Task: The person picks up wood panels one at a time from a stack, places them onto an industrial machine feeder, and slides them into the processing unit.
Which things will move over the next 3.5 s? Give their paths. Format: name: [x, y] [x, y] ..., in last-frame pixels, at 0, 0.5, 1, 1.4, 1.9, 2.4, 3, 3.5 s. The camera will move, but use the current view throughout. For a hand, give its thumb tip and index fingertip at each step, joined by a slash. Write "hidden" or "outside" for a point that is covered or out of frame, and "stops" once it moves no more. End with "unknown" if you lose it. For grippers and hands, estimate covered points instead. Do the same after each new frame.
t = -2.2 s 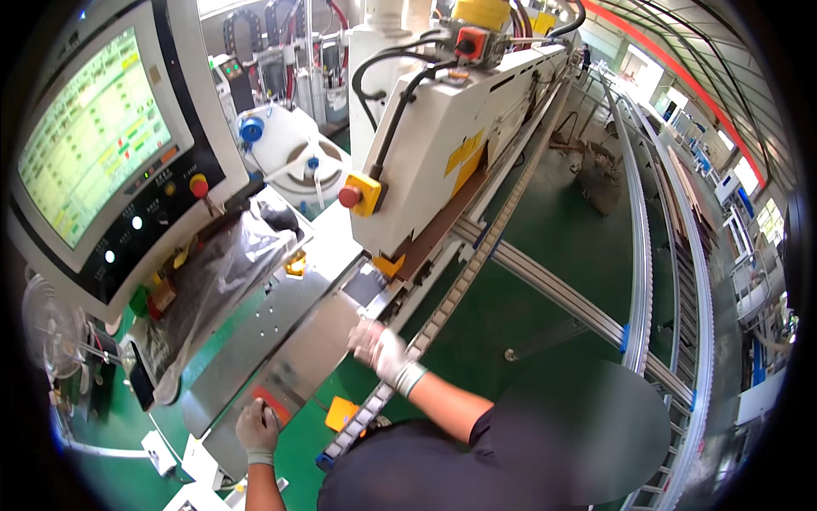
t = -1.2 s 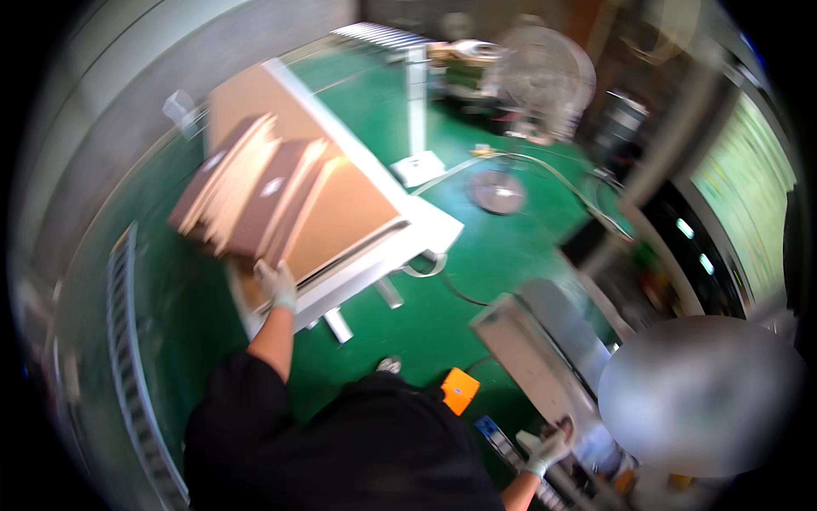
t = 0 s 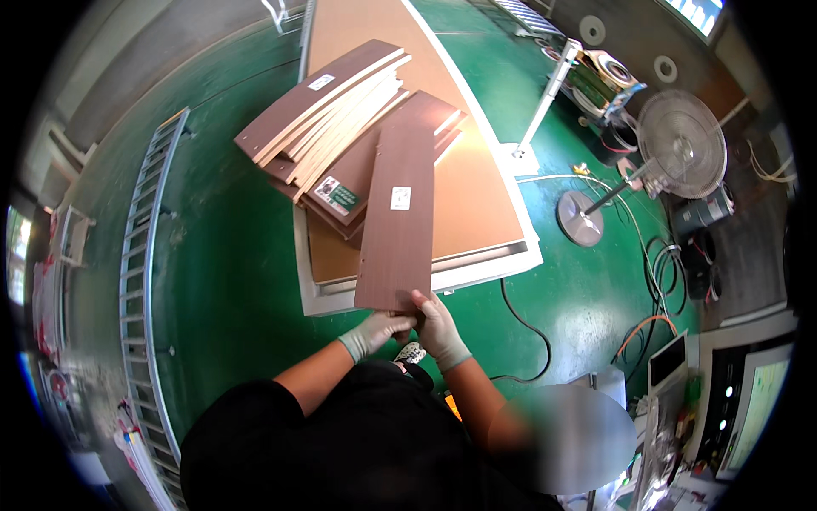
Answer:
brown wood panel with white label: [398, 215] [453, 283] [548, 394] [564, 440] [573, 442] [570, 463] outside outside
left hand: [409, 316]/[409, 319] [415, 220]/[435, 224] [517, 319]/[526, 317] [536, 352]/[546, 341] [530, 382]/[558, 363] [536, 415]/[570, 396] [543, 470]/[576, 454] [549, 460]/[567, 449]
right hand: [421, 296]/[408, 288] [502, 362]/[494, 347] [540, 470]/[548, 460] [538, 502]/[540, 495] [532, 474]/[536, 478] [538, 476]/[539, 494] outside [546, 503]/[545, 507]

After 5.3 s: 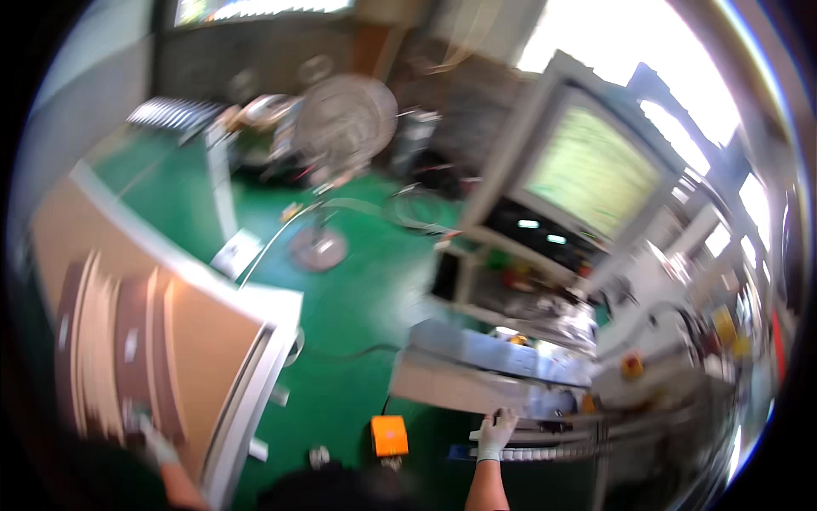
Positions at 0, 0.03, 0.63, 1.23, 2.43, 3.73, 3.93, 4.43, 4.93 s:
brown wood panel with green sticker: [133, 347] [156, 312] [156, 363] [184, 367] [414, 403] [530, 402] [538, 403] [570, 410] [599, 412]
left hand: [141, 416]/[152, 414] [143, 415]/[155, 416] [168, 414]/[179, 411] [210, 438]/[221, 429] [329, 375]/[347, 370] [440, 420]/[447, 393] [450, 425]/[457, 397] [504, 433]/[515, 407] [473, 425]/[486, 394]
right hand: [495, 422]/[502, 421] [503, 428]/[508, 428] [432, 407]/[438, 400] [270, 421]/[264, 403] [476, 441]/[471, 433] [518, 439]/[529, 437] [522, 441]/[531, 440] [562, 437]/[564, 437] [551, 443]/[552, 437]

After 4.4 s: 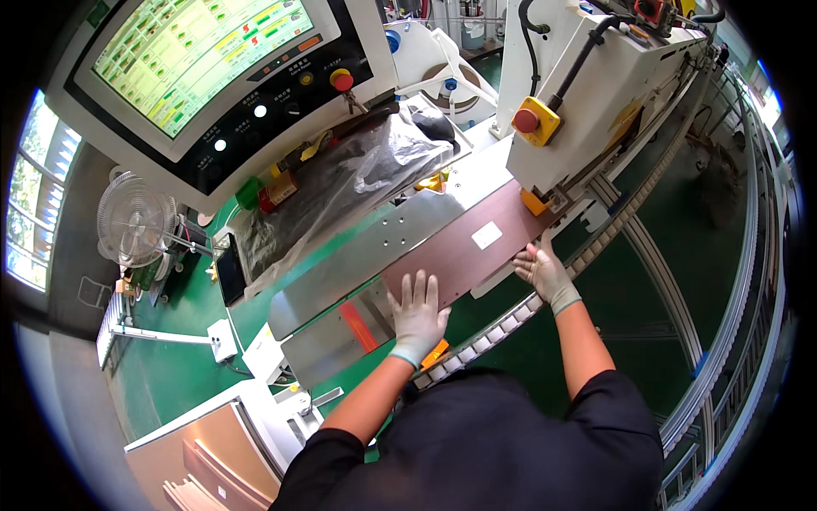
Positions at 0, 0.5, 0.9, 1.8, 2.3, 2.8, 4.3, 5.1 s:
brown wood panel with green sticker: [483, 236] [525, 208] [552, 193] hidden hidden hidden hidden hidden
wide brown wood panel with white label: [228, 493] [228, 493] [228, 493] [228, 493] [239, 490] [234, 494] [242, 481] [332, 422]
left hand: [443, 314]/[427, 279] [401, 338]/[380, 301] [400, 338]/[380, 301] [286, 504]/outside outside [279, 506]/[287, 506] outside [261, 422]/[270, 406]
right hand: [528, 246]/[538, 234] [511, 276]/[514, 257] [519, 242]/[517, 232] [391, 354]/[378, 329] [382, 325]/[369, 303] [389, 313]/[375, 293] [356, 332]/[357, 317] [471, 384]/[472, 379]

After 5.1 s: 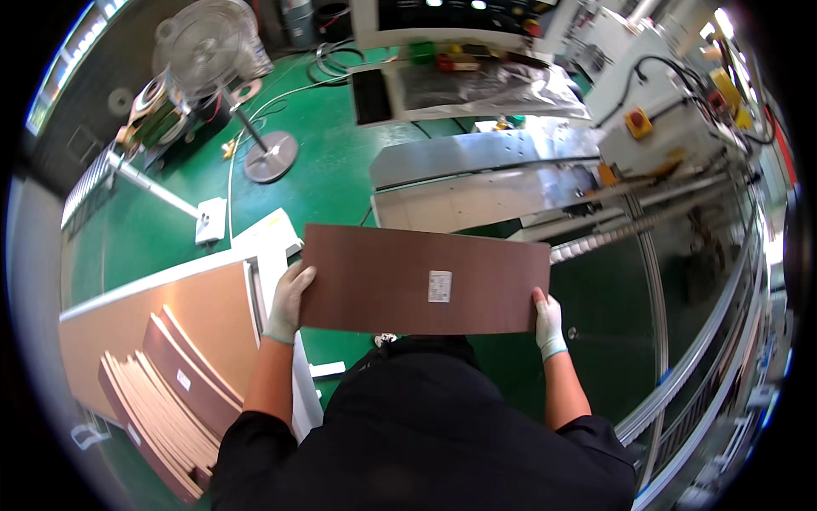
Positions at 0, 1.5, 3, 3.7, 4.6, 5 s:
wide brown wood panel with white label: [428, 281] [599, 234] hidden hidden hidden hidden
brown wood panel with white label: [186, 381] [186, 381] [186, 381] [196, 394] [240, 337] [378, 299]
left hand: [317, 271]/[326, 259] [432, 229]/[430, 207] [263, 424]/[270, 421] [244, 429]/[248, 429] [278, 432]/[276, 412] [310, 368]/[300, 345]
right hand: [537, 292]/[528, 295] [614, 324]/[604, 321] [517, 249]/[518, 244] [526, 234]/[528, 231] [442, 240]/[429, 242] [484, 227]/[462, 218]

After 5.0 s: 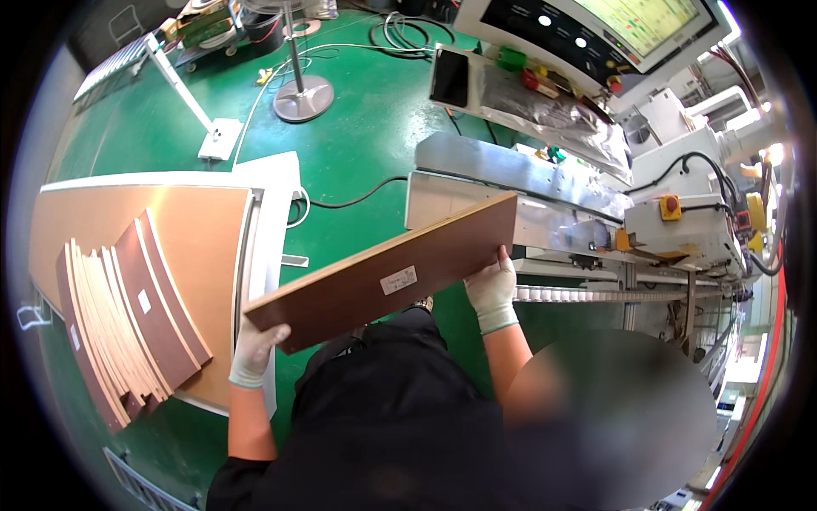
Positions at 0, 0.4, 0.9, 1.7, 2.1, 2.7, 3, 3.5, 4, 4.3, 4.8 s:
brown wood panel with white label: [393, 277] [473, 233] [519, 213] [565, 222] [589, 230] [617, 243] [634, 250] hidden hidden hidden hidden
left hand: [291, 326]/[285, 298] [365, 216]/[365, 201] [427, 241]/[432, 200] [481, 251]/[486, 212] [519, 253]/[526, 219] [501, 220]/[509, 189] [502, 219]/[509, 191] [413, 248]/[418, 218] [202, 313]/[181, 310] [205, 349]/[182, 355] [190, 371]/[195, 374]
right hand: [505, 242]/[486, 226] [531, 267]/[520, 258] [537, 259]/[541, 255] [549, 260]/[566, 263] [576, 252]/[590, 264] [557, 248]/[574, 258] [587, 249]/[590, 257] [485, 260]/[503, 233] [501, 253]/[519, 228] [501, 245]/[525, 225] [499, 247]/[522, 225]

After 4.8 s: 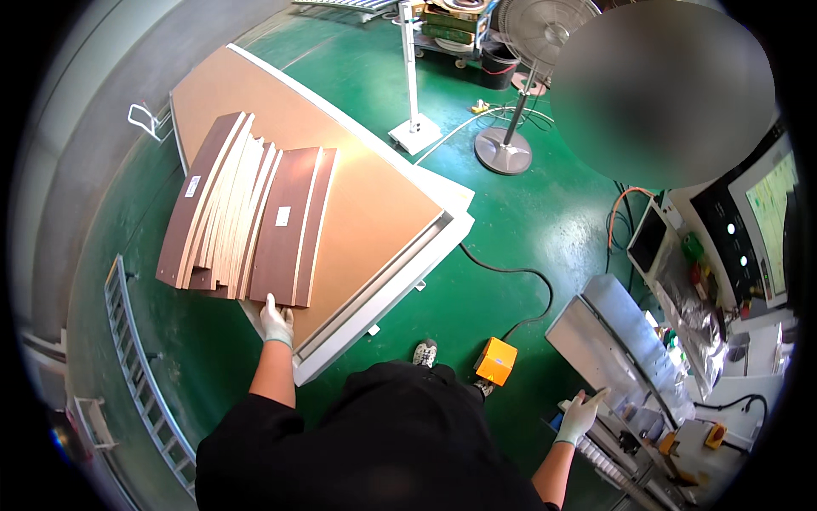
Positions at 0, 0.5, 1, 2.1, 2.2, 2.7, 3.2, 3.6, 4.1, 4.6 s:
brown wood panel with white label: [282, 224] [302, 231] [342, 217] [603, 368] [612, 374] [623, 386] [628, 394] [645, 413] [663, 441] [676, 438]
left hand: [271, 292]/[272, 296] [300, 298]/[306, 301] [307, 289]/[318, 279] [530, 318]/[538, 293] [525, 335]/[545, 307] [543, 350]/[568, 323] [555, 364]/[580, 335] [579, 388]/[605, 361] [605, 406]/[631, 389] [574, 394]/[597, 381]
right hand: [584, 392]/[611, 386] [583, 394]/[610, 388] [578, 391]/[606, 387] [590, 415]/[589, 406] [588, 411]/[590, 407] [587, 418]/[605, 418] [589, 427]/[612, 425] [612, 433]/[624, 441] [618, 435]/[630, 441] [609, 423]/[622, 420]

